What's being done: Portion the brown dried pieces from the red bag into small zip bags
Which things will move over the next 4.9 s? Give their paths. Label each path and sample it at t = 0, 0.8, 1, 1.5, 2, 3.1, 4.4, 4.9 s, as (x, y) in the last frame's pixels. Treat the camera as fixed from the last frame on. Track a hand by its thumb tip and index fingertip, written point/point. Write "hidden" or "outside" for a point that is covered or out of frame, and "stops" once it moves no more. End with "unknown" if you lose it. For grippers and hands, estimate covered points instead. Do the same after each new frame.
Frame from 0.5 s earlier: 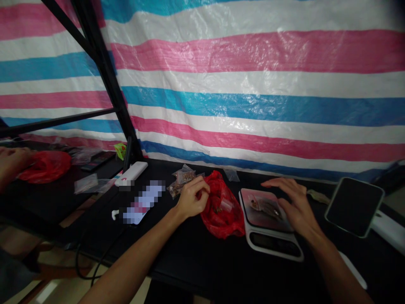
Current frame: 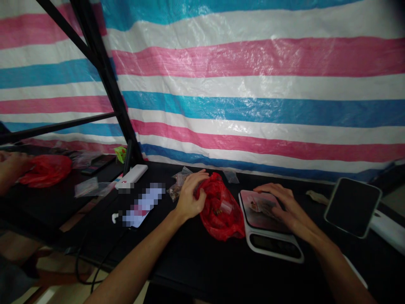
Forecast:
small zip bag of brown pieces: (263, 207) (232, 204) (234, 205) (262, 204) (262, 204) (231, 208) (260, 206) (259, 204)
left hand: (201, 191)/(210, 179) (201, 190)/(209, 183) (201, 190)/(210, 183) (202, 190)/(209, 185) (202, 190)/(208, 185) (203, 190)/(210, 185) (199, 187)/(205, 182) (198, 185)/(202, 183)
right hand: (270, 206)/(256, 191) (232, 208)/(223, 195) (233, 207)/(225, 194) (272, 198)/(258, 181) (275, 194)/(262, 188) (234, 210)/(221, 198) (271, 196)/(258, 185) (257, 206)/(246, 188)

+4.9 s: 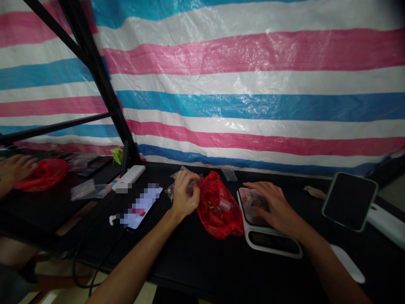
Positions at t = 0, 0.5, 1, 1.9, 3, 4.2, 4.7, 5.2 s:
small zip bag of brown pieces: (256, 202) (254, 199) (210, 195) (215, 197) (213, 196) (214, 197) (213, 199) (196, 180)
left hand: (195, 184)/(199, 182) (220, 204)/(223, 196) (212, 190)/(214, 184) (212, 189)/(215, 192) (211, 189)/(214, 191) (210, 187)/(215, 191) (212, 189)/(215, 195) (193, 176)/(195, 174)
right hand: (255, 204)/(244, 186) (248, 190)/(250, 175) (220, 179)/(221, 173) (221, 185)/(223, 173) (217, 186)/(219, 175) (217, 187)/(219, 175) (216, 190)/(219, 177) (224, 183)/(226, 171)

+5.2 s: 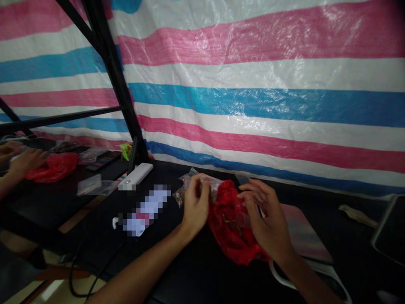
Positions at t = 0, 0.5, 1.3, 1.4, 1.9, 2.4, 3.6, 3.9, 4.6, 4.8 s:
red plastic bag: (235, 224) (235, 224) (233, 215) (235, 218) (237, 220) (240, 226) (233, 234) (233, 240) (240, 224) (240, 214)
small zip bag of brown pieces: (210, 187) (204, 184) (196, 181) stops
small clear plastic cup: (244, 220) (244, 220) (249, 215) (249, 216) (248, 211) (235, 212) (232, 221) (227, 230) (236, 215) (239, 211)
left hand: (208, 181)/(209, 179) (204, 180)/(206, 173) (211, 199)/(223, 186) (215, 200)/(220, 183) (210, 224)/(215, 202) (213, 222)/(216, 194) (203, 226)/(203, 198) (202, 231)/(201, 202) (222, 210)/(212, 194) (220, 207)/(221, 193)
right hand: (246, 195)/(249, 180) (258, 185)/(254, 179) (239, 218)/(236, 209) (238, 215)/(235, 206) (251, 211)/(234, 203) (234, 215)/(223, 201) (232, 226)/(223, 214) (229, 231)/(222, 223) (240, 221)/(227, 206) (240, 217)/(230, 206)

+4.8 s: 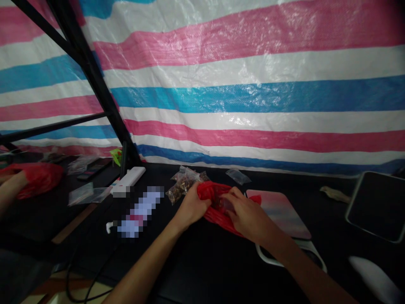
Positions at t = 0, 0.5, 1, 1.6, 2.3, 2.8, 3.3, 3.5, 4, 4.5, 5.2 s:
red plastic bag: (220, 205) (213, 197) (209, 199) (214, 196) (214, 197) (213, 192) (214, 193) (212, 193) (217, 202) stops
small clear plastic cup: (227, 203) (226, 199) (226, 198) (229, 203) (227, 202) (235, 195) (229, 201) (229, 200) (228, 193) (228, 204) (224, 202)
left hand: (210, 202)/(210, 188) (209, 200)/(211, 188) (210, 199)/(210, 184) (203, 193)/(210, 182) (216, 202)/(213, 182) (209, 196)/(209, 182) (224, 206)/(214, 181) (217, 202)/(211, 181) (210, 201)/(219, 188) (215, 213)/(218, 202) (213, 203)/(214, 193)
right hand: (230, 208)/(221, 200) (226, 203)/(220, 195) (225, 202)/(221, 195) (230, 208)/(223, 198) (224, 205)/(222, 199) (236, 203)/(230, 192) (234, 208)/(225, 201) (229, 204)/(225, 199) (232, 195)/(227, 190) (235, 209)/(224, 206) (227, 204)/(219, 196)

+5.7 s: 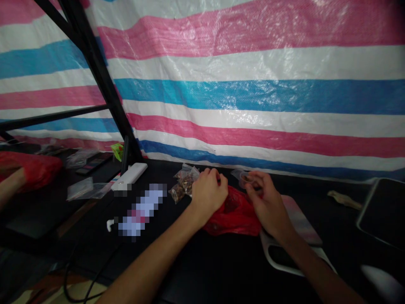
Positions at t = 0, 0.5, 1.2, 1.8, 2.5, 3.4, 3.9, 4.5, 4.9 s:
red plastic bag: (233, 215) (233, 215) (233, 215) (233, 215) (233, 215) (233, 215) (233, 215) (221, 222) (224, 223)
small clear zip bag: (240, 176) (234, 180) (225, 186) (224, 192) (215, 194) (214, 195) (214, 197) (213, 195) (217, 196)
small clear plastic cup: (247, 182) (282, 172) (237, 186) (230, 189) (234, 206) (232, 205) (232, 210) (234, 208) (231, 191)
left hand: (224, 177)/(221, 181) (250, 182)/(240, 167) (221, 192)/(228, 178) (232, 200)/(229, 182) (221, 204)/(219, 191) (213, 202)/(220, 193) (213, 209)/(220, 198) (220, 207)/(223, 196) (223, 201)/(224, 196)
right hand: (247, 184)/(248, 175) (279, 176)/(291, 164) (236, 193)/(236, 180) (241, 193)/(228, 183) (244, 210)/(234, 207) (241, 211)/(230, 205) (239, 216)/(227, 210) (235, 211)/(226, 205) (234, 199)/(227, 186)

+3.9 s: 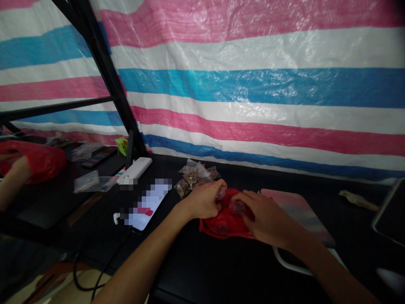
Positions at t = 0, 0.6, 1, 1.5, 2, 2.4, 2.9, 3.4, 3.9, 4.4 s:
small clear zip bag: (221, 193) (220, 191) (224, 193) (224, 193) (178, 164) (221, 183) (227, 191) (214, 174) (227, 188) (234, 192)
small clear plastic cup: (239, 207) (241, 205) (239, 188) (235, 191) (255, 178) (250, 181) (239, 191) (240, 187) hidden hidden
left hand: (219, 205)/(227, 195) (227, 203)/(230, 193) (230, 197)/(231, 193) (235, 197)/(232, 195) (179, 163)/(175, 162) (236, 182)/(229, 181) (242, 199)/(234, 191) (225, 172)/(217, 172) (237, 181)/(235, 182) (238, 183)/(238, 186)
right hand: (247, 213)/(234, 207) (242, 208)/(233, 202) (242, 197)/(235, 182) (241, 196)/(237, 186) (257, 182)/(255, 173) (254, 190)/(250, 178) (243, 198)/(239, 188) (246, 192)/(244, 182) (242, 190)/(239, 183) (251, 181)/(249, 178)

